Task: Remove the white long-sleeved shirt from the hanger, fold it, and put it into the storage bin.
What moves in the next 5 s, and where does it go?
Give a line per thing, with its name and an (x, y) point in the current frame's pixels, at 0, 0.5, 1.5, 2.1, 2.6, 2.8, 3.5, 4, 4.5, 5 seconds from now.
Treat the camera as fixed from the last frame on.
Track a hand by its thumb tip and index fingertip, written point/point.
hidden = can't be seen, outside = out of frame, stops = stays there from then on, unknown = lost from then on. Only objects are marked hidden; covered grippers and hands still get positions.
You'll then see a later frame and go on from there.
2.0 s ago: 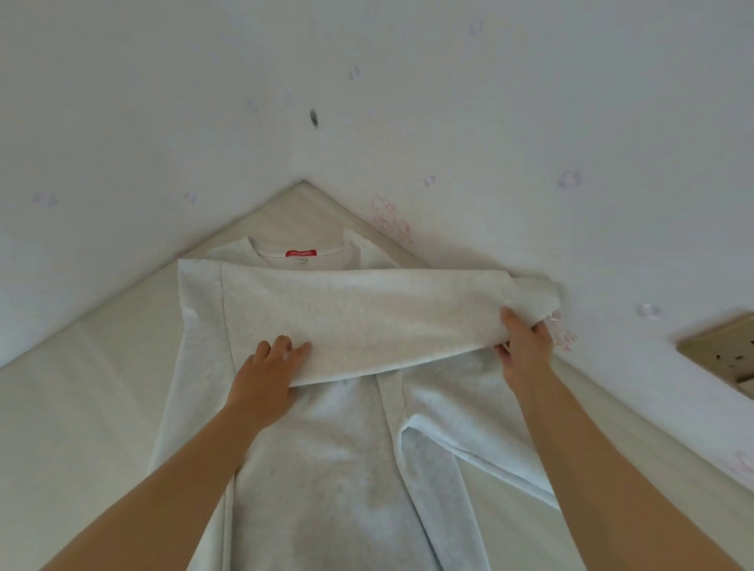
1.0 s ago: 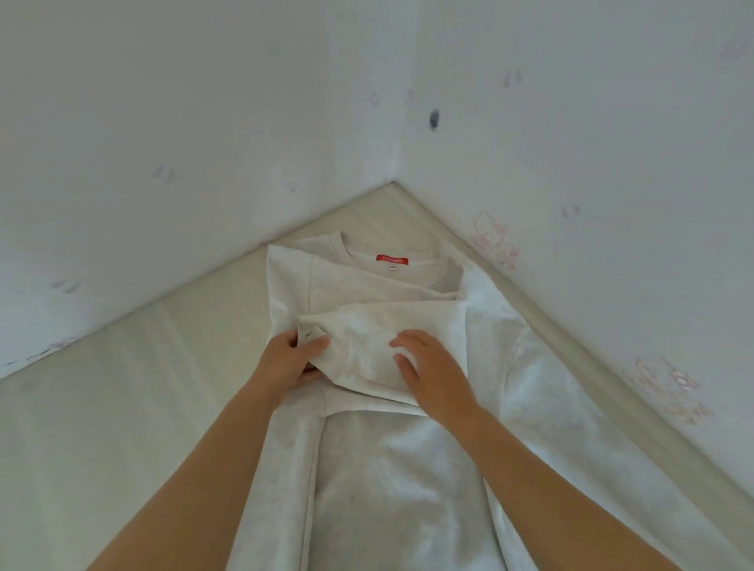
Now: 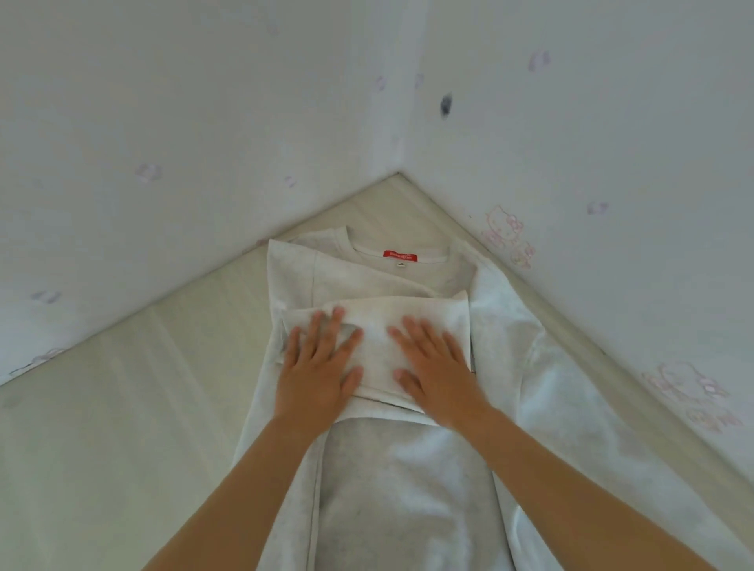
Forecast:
white long-sleeved shirt: (395, 418) (395, 439) (395, 463) (504, 476) (483, 463) (503, 468) (481, 446) (479, 518) (376, 477) (374, 441)
left hand: (358, 365)/(355, 329) (382, 422)/(377, 378) (605, 540)/(593, 466) (591, 521)/(635, 524) (666, 565)/(665, 501) outside outside (701, 422)/(709, 413) (290, 436)/(297, 423) (309, 388)/(304, 366)
right hand: (400, 365)/(395, 324) (494, 422)/(500, 379) (662, 560)/(683, 524) outside outside outside outside outside (481, 464)/(464, 442) (527, 335)/(507, 284)

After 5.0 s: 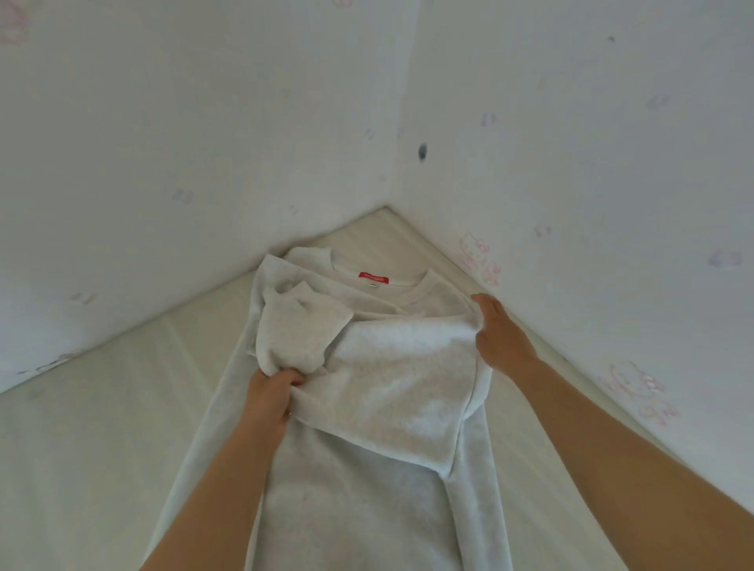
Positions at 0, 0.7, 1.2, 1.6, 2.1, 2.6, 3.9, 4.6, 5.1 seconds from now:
white long-sleeved shirt: (359, 430) (332, 426) (318, 428) (313, 426) (307, 422) (332, 431) outside outside outside
left hand: (303, 380)/(299, 363) (198, 370)/(201, 368) (139, 362)/(152, 352) (112, 381)/(117, 369) (232, 321)/(220, 294) (305, 387)/(306, 346) outside outside outside
right hand: (492, 337)/(474, 294) (384, 340)/(392, 308) (381, 309)/(390, 304) (310, 353)/(314, 318) (382, 333)/(368, 332) (392, 363)/(400, 350) outside outside outside

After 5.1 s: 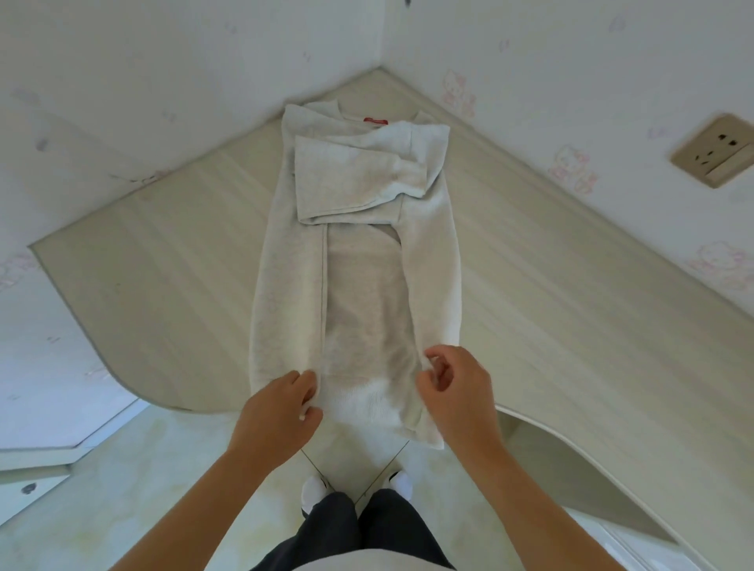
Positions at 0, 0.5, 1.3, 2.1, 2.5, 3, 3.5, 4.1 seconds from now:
white long-sleeved shirt: (359, 265) (357, 262) (355, 268) (344, 248) (359, 212) (366, 217) (359, 208) (359, 219)
left hand: (309, 403)/(304, 403) (241, 408)/(275, 394) (249, 404)/(282, 366) (261, 333)/(272, 340) (271, 218)/(274, 246) (275, 247)/(272, 264) (283, 217)/(276, 219) (252, 276)/(283, 234)
right hand: (424, 373)/(422, 363) (464, 403)/(428, 367) (440, 410)/(427, 361) (429, 331)/(419, 326) (436, 253)/(435, 263) (459, 280)/(452, 288) (455, 239)/(454, 255) (463, 287)/(456, 238)

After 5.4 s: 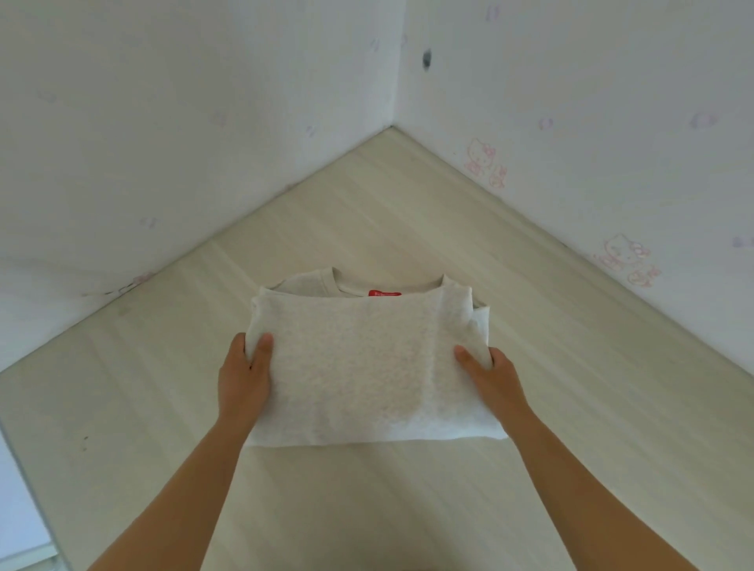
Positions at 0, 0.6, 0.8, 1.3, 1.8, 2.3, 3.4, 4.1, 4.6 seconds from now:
white long-sleeved shirt: (375, 365) (386, 338) (381, 342) (381, 342) (384, 371) (454, 557) outside outside outside
left hand: (267, 333)/(263, 349) (313, 290)/(297, 266) (370, 321)/(361, 287) (313, 304)/(281, 287) (297, 321)/(276, 336) (391, 428)/(377, 421) outside outside outside
right hand: (457, 345)/(467, 354) (469, 304)/(491, 280) (410, 324)/(414, 293) (443, 309)/(477, 284) (463, 353)/(488, 369) outside outside outside outside

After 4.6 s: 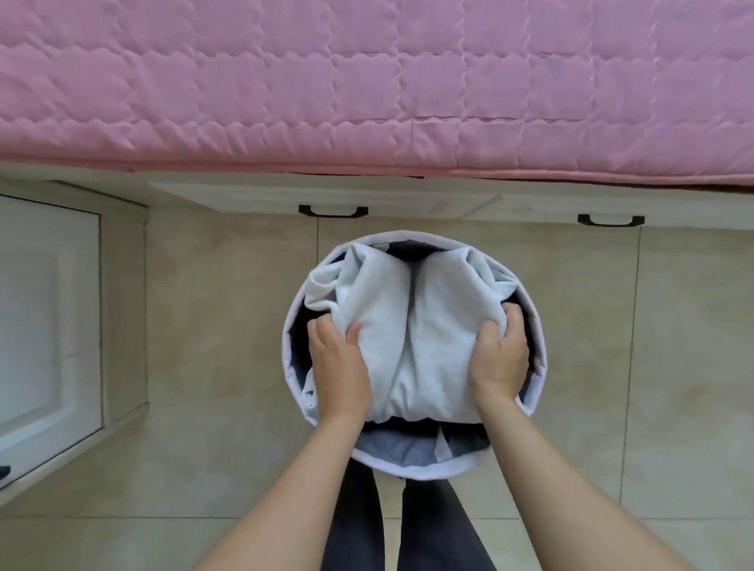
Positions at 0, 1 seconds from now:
left hand: (348, 320)/(337, 325) (352, 353)/(354, 283)
right hand: (495, 327)/(488, 312) (447, 336)/(440, 284)

